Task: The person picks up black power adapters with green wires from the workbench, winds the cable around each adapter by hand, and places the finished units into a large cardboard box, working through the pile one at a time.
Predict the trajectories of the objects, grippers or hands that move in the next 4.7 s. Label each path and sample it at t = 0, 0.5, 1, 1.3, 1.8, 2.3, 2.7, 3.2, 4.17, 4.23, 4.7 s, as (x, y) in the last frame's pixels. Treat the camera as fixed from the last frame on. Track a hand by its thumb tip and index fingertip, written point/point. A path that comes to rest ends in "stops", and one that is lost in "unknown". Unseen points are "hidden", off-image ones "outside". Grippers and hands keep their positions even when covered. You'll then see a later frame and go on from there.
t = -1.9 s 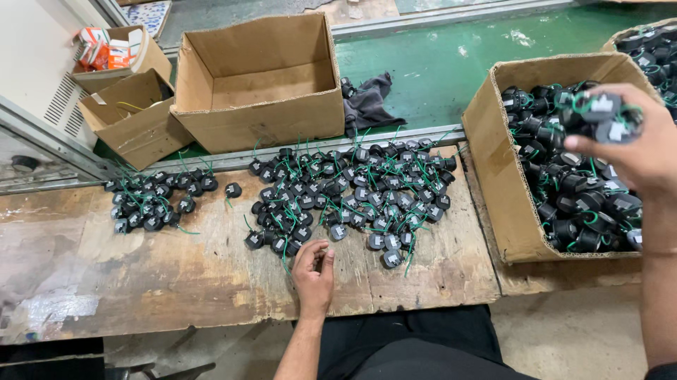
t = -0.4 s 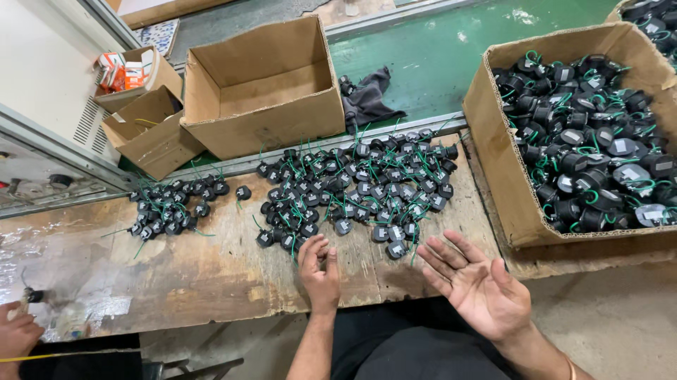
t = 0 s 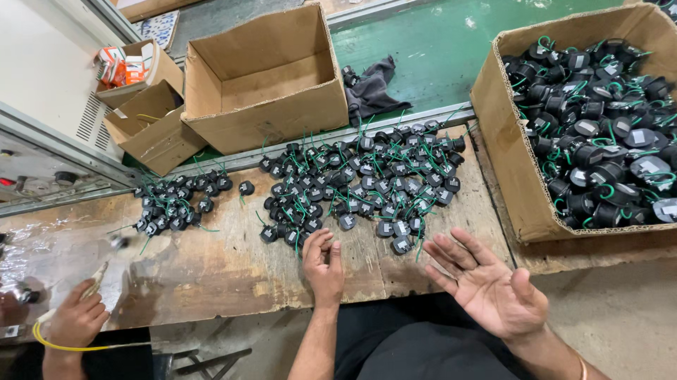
dark grey cloth: (371, 93) (371, 93) (365, 90) (368, 97) (374, 97) (376, 98) (373, 106) (372, 108) (386, 99) stops
left hand: (336, 242)/(333, 235) (343, 243)/(339, 236) (342, 237)/(339, 234) (343, 237)/(340, 234) (343, 235)/(340, 232) (344, 237)/(342, 234) (345, 237)/(343, 234) (345, 236)/(343, 234) (344, 235)/(342, 233) (343, 235)/(342, 233) (362, 238)/(345, 214)
right hand: (525, 273)/(453, 233) (409, 269)/(395, 235) (363, 110)/(353, 77) (372, 88)/(377, 78) (379, 72)/(390, 64) (380, 80)/(384, 65) (370, 90)/(383, 84) (377, 97)/(372, 78) (422, 263)/(386, 244) (405, 279)/(379, 260) (379, 289)/(373, 285)

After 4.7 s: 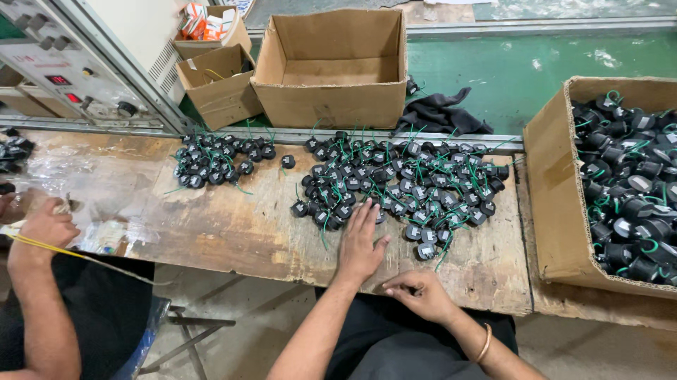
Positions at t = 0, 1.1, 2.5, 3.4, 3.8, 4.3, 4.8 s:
black adapter with green wire: (379, 215) (400, 273) (405, 284) hidden hidden hidden hidden
black adapter with green wire: hidden (322, 217) (319, 238) (400, 274) (401, 278) (408, 279) (409, 275)
left hand: (386, 237)/(376, 210) (388, 277)/(389, 269) (319, 246)/(316, 228) (392, 261)/(394, 255) (390, 277)/(391, 269) (358, 260)/(351, 256) (333, 218)/(332, 208)
right hand: (389, 289)/(384, 284) (394, 290)/(398, 267) (387, 290)/(385, 274) (386, 289)/(390, 251) (392, 291)/(393, 269) (394, 289)/(398, 271) (393, 284)/(390, 279)

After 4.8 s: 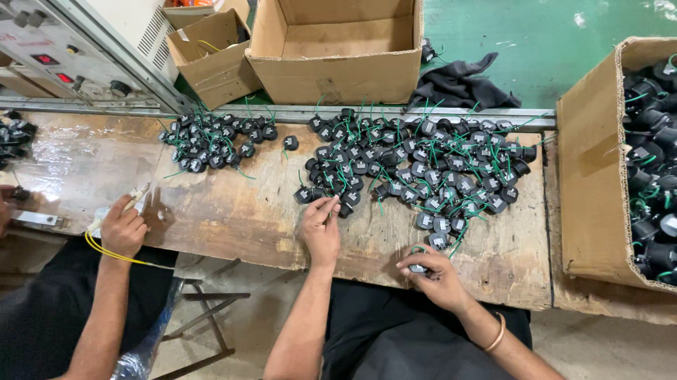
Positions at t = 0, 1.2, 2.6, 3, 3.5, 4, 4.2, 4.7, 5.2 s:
black adapter with green wire: (331, 196) (405, 264) (430, 278) (422, 282) (436, 272) (448, 258) (448, 256) (450, 254) (441, 264)
black adapter with green wire: hidden (316, 193) (416, 269) (405, 269) (416, 265) (433, 248) (434, 243) (437, 244) (426, 256)
black adapter with green wire: (304, 194) (304, 194) (304, 194) (304, 194) (304, 194) (322, 214) (359, 233) (423, 263) (415, 274)
left hand: (339, 204)/(338, 193) (395, 264)/(391, 257) (413, 252)/(417, 247) (405, 272)/(395, 266) (311, 211)/(301, 198) (311, 200)/(309, 194) (354, 225)/(348, 216) (399, 249)/(404, 244) (384, 247)/(374, 243)
right hand: (403, 273)/(399, 267) (403, 279)/(404, 258) (403, 282)/(408, 256) (403, 284)/(403, 263) (407, 278)/(407, 258) (432, 255)/(422, 231) (432, 253)/(421, 230) (427, 254)/(422, 232) (417, 265)/(412, 245)

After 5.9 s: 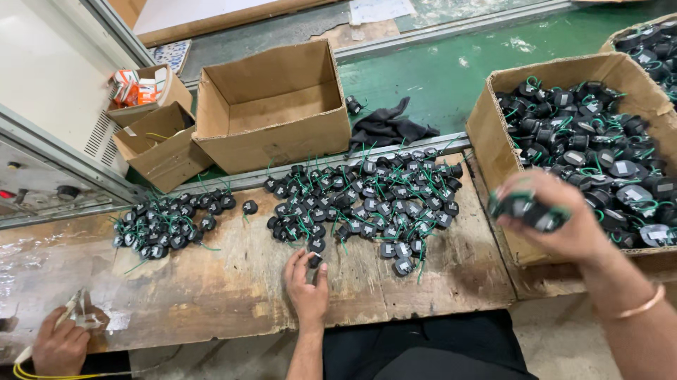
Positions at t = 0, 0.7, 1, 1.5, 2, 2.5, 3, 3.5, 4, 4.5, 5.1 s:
black adapter with green wire: (314, 261) (316, 259) (314, 268) (298, 285) (368, 293) (367, 293) (374, 298) (378, 296) (378, 296) (376, 294) hidden
black adapter with green wire: hidden hidden hidden hidden hidden hidden hidden (293, 246) (293, 246) (365, 293) (384, 291)
black adapter with green wire: hidden hidden hidden hidden hidden hidden hidden (283, 235) (268, 235) (260, 240) (260, 240)
left hand: (324, 266)/(312, 254) (332, 264)/(318, 246) (329, 263)/(316, 259) (301, 279)/(286, 263) (362, 281)/(360, 270) (361, 292)/(357, 287) (302, 255)/(294, 245) (305, 254)/(298, 242) (278, 246)/(270, 238) (349, 270)/(344, 265) (366, 279)/(358, 274)
right hand: (502, 223)/(507, 199) (538, 110)/(540, 90) (446, 292)/(427, 265) (393, 318)/(380, 302) (363, 309)/(356, 282) (362, 304)/(364, 290) (366, 310)/(364, 291) (371, 303)/(361, 285) (370, 304)/(361, 290) (366, 306)/(357, 276) (364, 308)/(363, 273)

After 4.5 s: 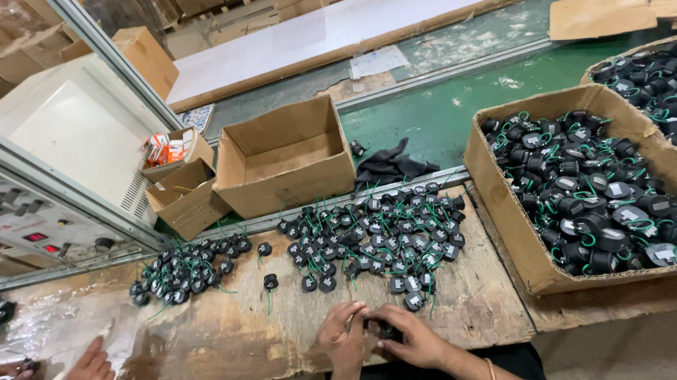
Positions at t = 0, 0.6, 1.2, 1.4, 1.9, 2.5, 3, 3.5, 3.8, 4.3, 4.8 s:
black adapter with green wire: (369, 325) (386, 322) (385, 322) (386, 333) (389, 328) (396, 331) (397, 330) (400, 325) (399, 314) hidden hidden
black adapter with green wire: (271, 281) (271, 281) (271, 281) (271, 281) (271, 281) (271, 281) (281, 279) (271, 301) (334, 310) (399, 337) (394, 343)
left hand: (360, 307)/(355, 301) (378, 315)/(368, 309) (379, 332)/(371, 320) (391, 332)/(380, 320) (271, 304)/(245, 298) (297, 285)/(276, 279) (284, 290)/(276, 290) (254, 293)/(254, 293) (320, 311)/(318, 308) (388, 327)/(393, 315) (394, 326)/(382, 323)
right hand: (381, 345)/(370, 313) (379, 347)/(375, 309) (384, 343)/(378, 323) (384, 352)/(377, 329) (386, 347)/(379, 328) (381, 346)/(373, 346) (380, 347)/(374, 345) (380, 341)/(374, 337) (381, 340)/(377, 311) (381, 352)/(379, 319) (380, 357)/(378, 336)

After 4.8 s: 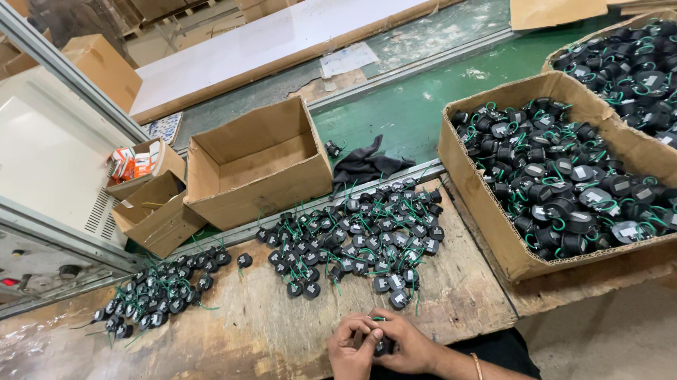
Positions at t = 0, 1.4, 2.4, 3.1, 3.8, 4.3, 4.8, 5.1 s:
black adapter with green wire: (382, 344) (389, 339) (391, 337) (393, 340) (396, 330) stops
black adapter with green wire: (295, 288) (287, 283) (372, 333) (373, 334) (379, 328) stops
left hand: (381, 326)/(370, 324) (278, 305)/(275, 295) (358, 334)/(358, 323) (318, 321)/(310, 317) (301, 304)/(294, 295) (294, 305)/(290, 298) (289, 307)/(284, 298) (288, 307)/(285, 296)
right hand: (370, 358)/(366, 337) (367, 358)/(379, 342) (369, 349)/(365, 324) (370, 350)/(367, 328) stops

